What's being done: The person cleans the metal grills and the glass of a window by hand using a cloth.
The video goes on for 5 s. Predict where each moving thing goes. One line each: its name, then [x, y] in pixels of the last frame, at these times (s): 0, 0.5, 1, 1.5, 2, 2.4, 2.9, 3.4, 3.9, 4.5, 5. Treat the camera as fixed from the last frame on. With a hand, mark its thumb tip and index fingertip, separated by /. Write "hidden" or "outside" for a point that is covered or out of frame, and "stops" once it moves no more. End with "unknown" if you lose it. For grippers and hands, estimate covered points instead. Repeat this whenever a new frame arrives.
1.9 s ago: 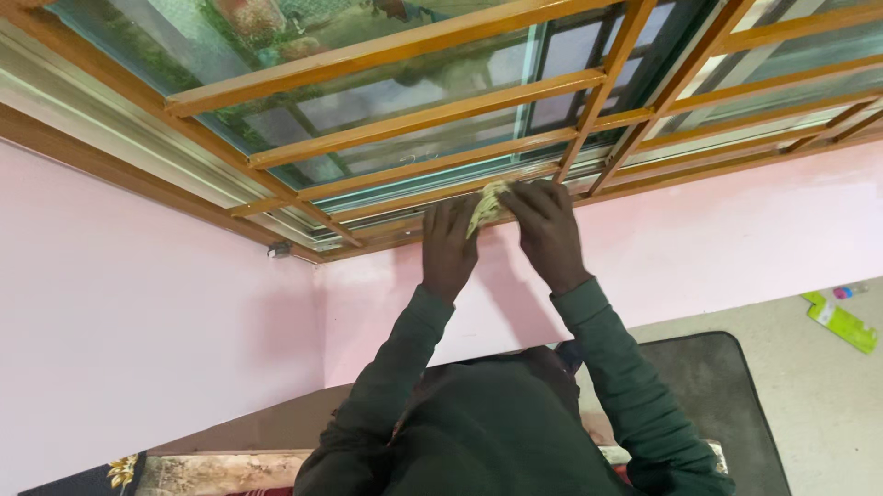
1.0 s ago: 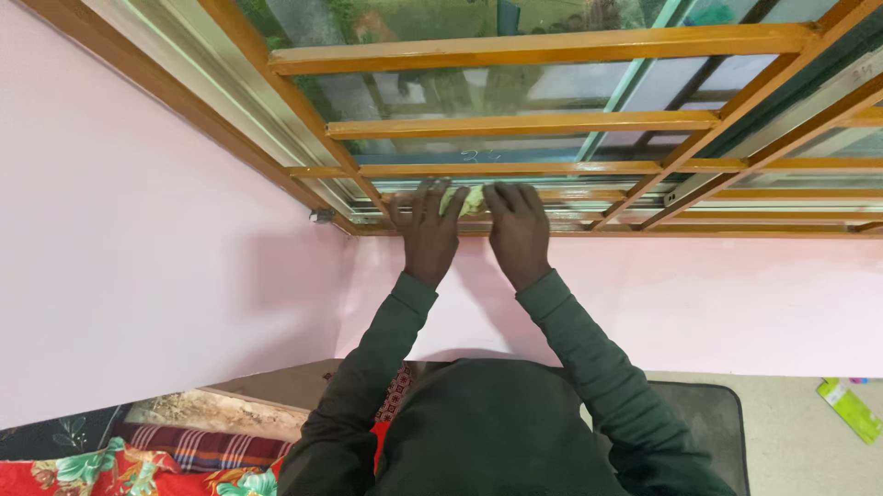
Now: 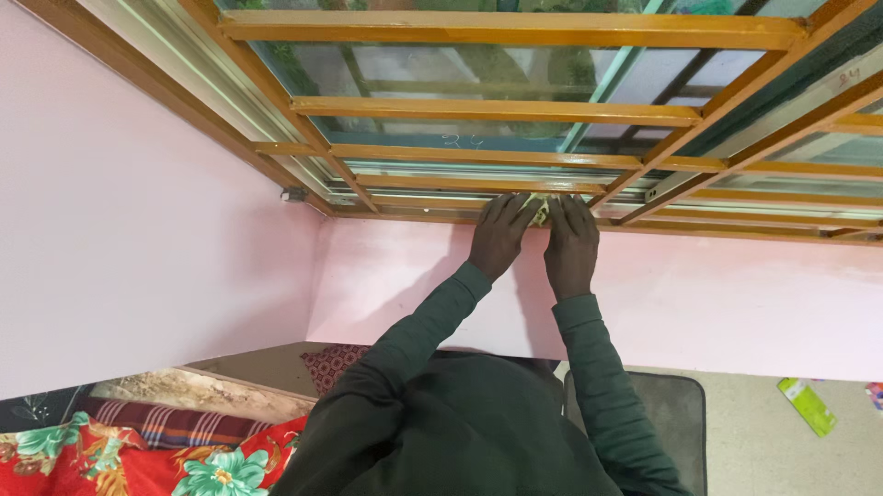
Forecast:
pale yellow cloth: [539, 209] [469, 206] [426, 227] [563, 40] [444, 49] [468, 30] [453, 56] outside [511, 30] outside outside
left hand: [519, 222]/[540, 197] [445, 222]/[466, 202] [410, 247]/[419, 225] [520, 97]/[541, 56] [306, 283]/[327, 177] [415, 365]/[463, 343] [427, 332]/[437, 312] [421, 312]/[403, 270] [500, 98]/[509, 24] outside outside
right hand: [557, 220]/[552, 199] [487, 221]/[478, 201] [447, 252]/[439, 228] [599, 105]/[568, 55] [494, 48]/[463, 7] [526, 30]/[487, 2] [510, 44]/[482, 12] [581, 11]/outside [562, 62]/[532, 7] outside outside

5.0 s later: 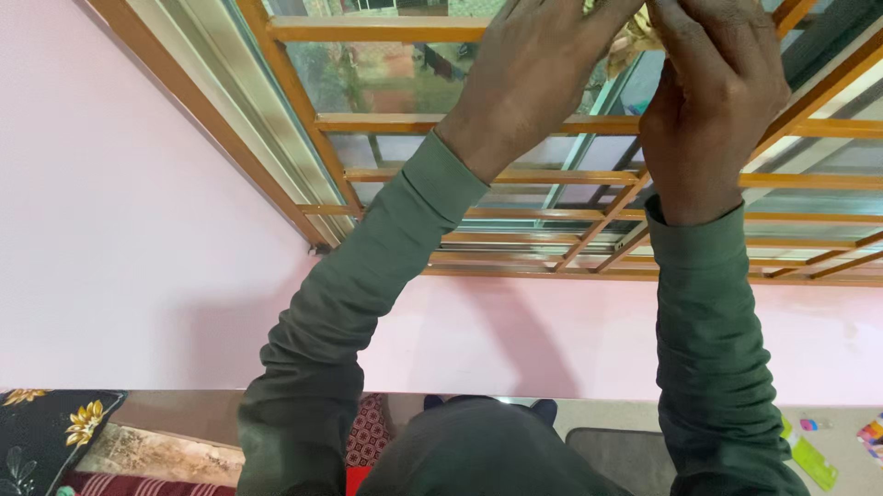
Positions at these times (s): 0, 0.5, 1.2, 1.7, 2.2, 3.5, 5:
pale yellow cloth: [629, 34] [253, 27] [655, 0] outside [454, 61] [256, 97] [525, 224]
left hand: [602, 31]/outside [252, 45]/[265, 38] [598, 24]/outside [314, 32]/[314, 7] [457, 119]/[441, 31] [268, 142]/[259, 119] [483, 239]/[516, 216]
right hand: [692, 45]/[647, 3] [332, 82]/[276, 35] [611, 65]/outside [358, 19]/outside [489, 76]/[473, 55] [295, 154]/[267, 122] [548, 245]/[529, 227]

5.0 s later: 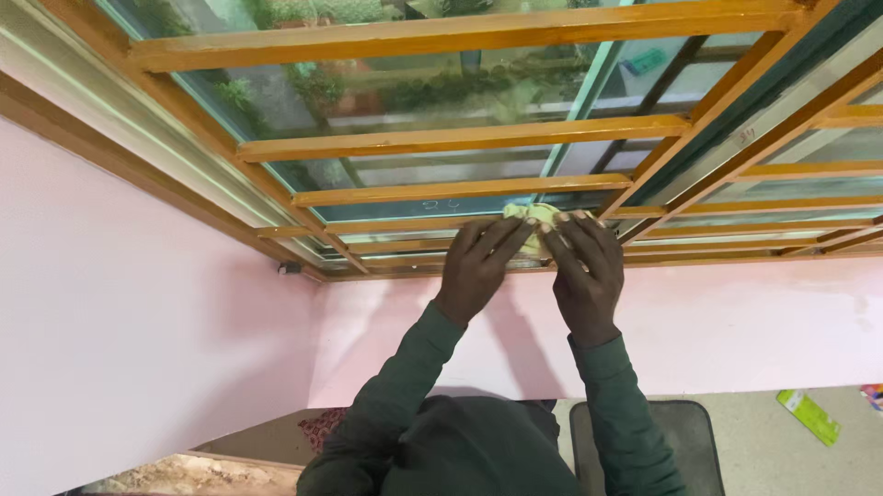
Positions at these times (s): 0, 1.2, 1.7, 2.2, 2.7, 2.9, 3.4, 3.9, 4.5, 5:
pale yellow cloth: [537, 225] [538, 246] [409, 256] [436, 255] [301, 154] [307, 106] [346, 197] [392, 249] [497, 317] [835, 84]
left hand: [496, 243]/[528, 218] [505, 259]/[523, 237] [398, 276]/[410, 255] [428, 281]/[419, 249] [293, 196]/[246, 142] [297, 119]/[267, 75] [335, 219]/[329, 188] [391, 267]/[389, 250] [500, 304]/[496, 285] [803, 118]/outside
right hand: [562, 243]/[542, 227] [554, 254]/[541, 240] [445, 257]/[424, 243] [458, 259]/[442, 240] [372, 152]/[333, 141] [335, 119]/[292, 90] [374, 209]/[354, 196] [405, 264]/[393, 245] [507, 327]/[506, 295] [783, 146]/[879, 71]

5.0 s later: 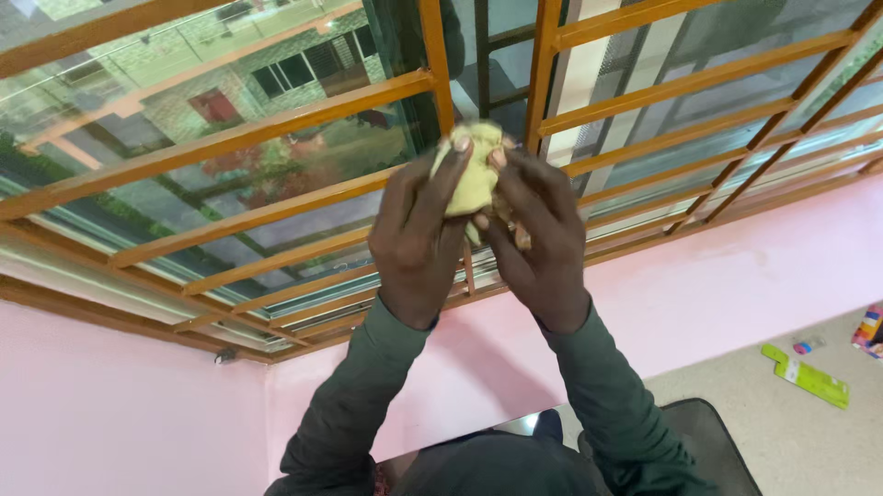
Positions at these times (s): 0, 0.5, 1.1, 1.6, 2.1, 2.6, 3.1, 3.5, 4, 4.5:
pale yellow cloth: [473, 172] [480, 65] [484, 176] [475, 223] [464, 291] [441, 336] [447, 349] [508, 106] [511, 107] outside
left hand: [473, 196]/[462, 144] [447, 52]/[459, 20] [477, 201]/[487, 176] [476, 246]/[481, 226] [463, 297]/[458, 288] [434, 336]/[437, 314] [449, 348]/[452, 325] [485, 131]/[485, 79] [485, 120]/[482, 81] outside
right hand: [481, 214]/[495, 158] [493, 81]/[499, 40] [508, 197]/[518, 160] [498, 248]/[492, 224] [474, 300]/[472, 278] [455, 336]/[445, 315] [461, 375]/[460, 337] [549, 161]/[548, 109] [541, 138]/[527, 99] outside

